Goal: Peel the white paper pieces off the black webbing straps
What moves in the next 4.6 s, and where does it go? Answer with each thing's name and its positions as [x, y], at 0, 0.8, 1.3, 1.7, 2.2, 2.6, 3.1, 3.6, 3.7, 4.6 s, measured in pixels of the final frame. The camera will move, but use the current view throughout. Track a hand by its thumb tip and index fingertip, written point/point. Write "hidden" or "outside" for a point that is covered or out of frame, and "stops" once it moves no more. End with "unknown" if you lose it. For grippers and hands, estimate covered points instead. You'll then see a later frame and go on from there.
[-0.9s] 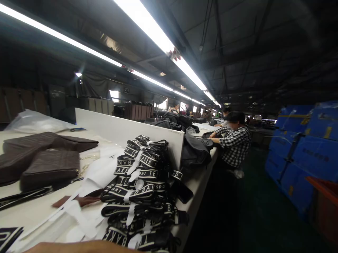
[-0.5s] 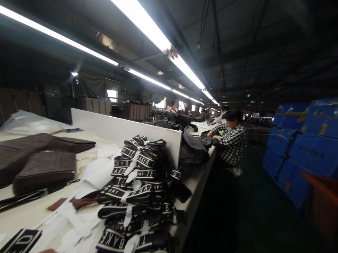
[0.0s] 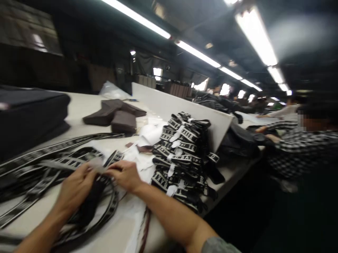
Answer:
black lettered webbing strap: [92, 195] [90, 200] [98, 198] [102, 202] [103, 198] [100, 199] [96, 202] [98, 200] [96, 201] [89, 185]
white paper tie strip: [98, 167] [98, 169] [105, 169] [111, 173] [111, 170] [108, 172] [103, 173] [107, 171] [103, 174] [90, 174]
left hand: [97, 168]/[98, 171] [103, 171]/[99, 168] [105, 171]/[105, 172] [104, 178]/[108, 182] [104, 173]/[108, 178] [106, 170]/[105, 174] [104, 169]/[103, 174] [109, 171]/[105, 176] [102, 170]/[101, 176] [73, 173]/[78, 175]
right hand: [103, 175]/[102, 174] [105, 172]/[105, 173] [104, 172]/[110, 174] [110, 173]/[109, 171] [113, 172]/[111, 172] [112, 172]/[113, 171] [104, 171]/[103, 176] [106, 171]/[107, 176] [104, 172]/[106, 179] [101, 170]/[103, 177]

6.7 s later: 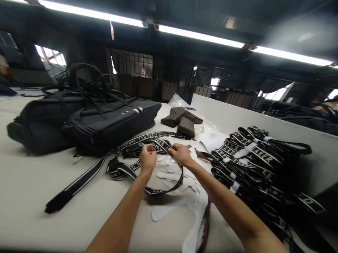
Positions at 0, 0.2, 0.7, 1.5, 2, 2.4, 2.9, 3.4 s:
black lettered webbing strap: [169, 153] [174, 127] hidden hidden hidden hidden hidden hidden
left hand: [155, 151]/[152, 145] [157, 148]/[146, 137] [178, 152]/[191, 143] [191, 81]/[177, 91] outside/[177, 21] unknown
right hand: [169, 148]/[171, 152] [178, 109]/[175, 115] unknown

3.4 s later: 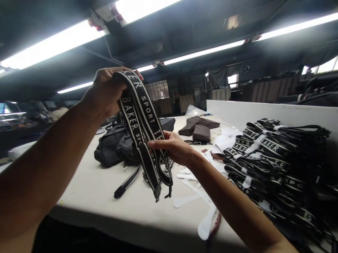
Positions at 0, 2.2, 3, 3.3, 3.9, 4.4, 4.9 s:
black lettered webbing strap: [144, 126] [176, 149] [187, 157] [190, 162] [202, 167] [202, 169] [196, 172]
right hand: [148, 143]/[149, 140] [174, 128]/[172, 122] [189, 130]/[187, 130] [200, 146]/[193, 136] [203, 150]/[203, 152] [200, 151]/[203, 152] [197, 150]/[201, 154]

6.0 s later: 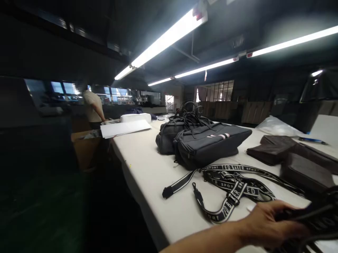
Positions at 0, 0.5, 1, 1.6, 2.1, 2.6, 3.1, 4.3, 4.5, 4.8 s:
black lettered webbing strap: hidden hidden outside [287, 204] [277, 199] [312, 228] [314, 248] outside outside outside
white paper tie strip: hidden hidden hidden [317, 232] outside outside [299, 214] [314, 235] [315, 240] [311, 240]

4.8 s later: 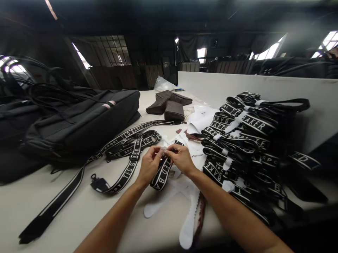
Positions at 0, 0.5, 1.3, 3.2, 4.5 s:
black lettered webbing strap: [165, 167] [163, 169] [162, 170] [223, 107] [228, 123]
white paper tie strip: [164, 151] [163, 153] [165, 154] [235, 109] [227, 129]
black lettered webbing strap: [135, 152] [135, 152] [135, 152] [135, 152] [110, 148]
left hand: [164, 151]/[164, 151] [162, 152]/[163, 156] [164, 155]/[163, 155] [156, 146]/[153, 144] [106, 145]/[104, 144]
right hand: [164, 151]/[165, 153] [161, 153]/[165, 157] [163, 155]/[164, 157] [229, 118]/[225, 104] [120, 123]/[124, 128]

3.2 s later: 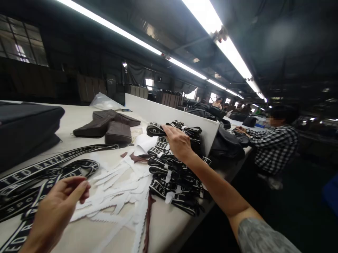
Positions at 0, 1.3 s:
black lettered webbing strap: [161, 131] [166, 143]
white paper tie strip: [169, 133] [166, 147]
black lettered webbing strap: [45, 184] outside
left hand: [92, 179]/[87, 178] outside
right hand: [166, 139]/[163, 129] [17, 156]/[26, 165]

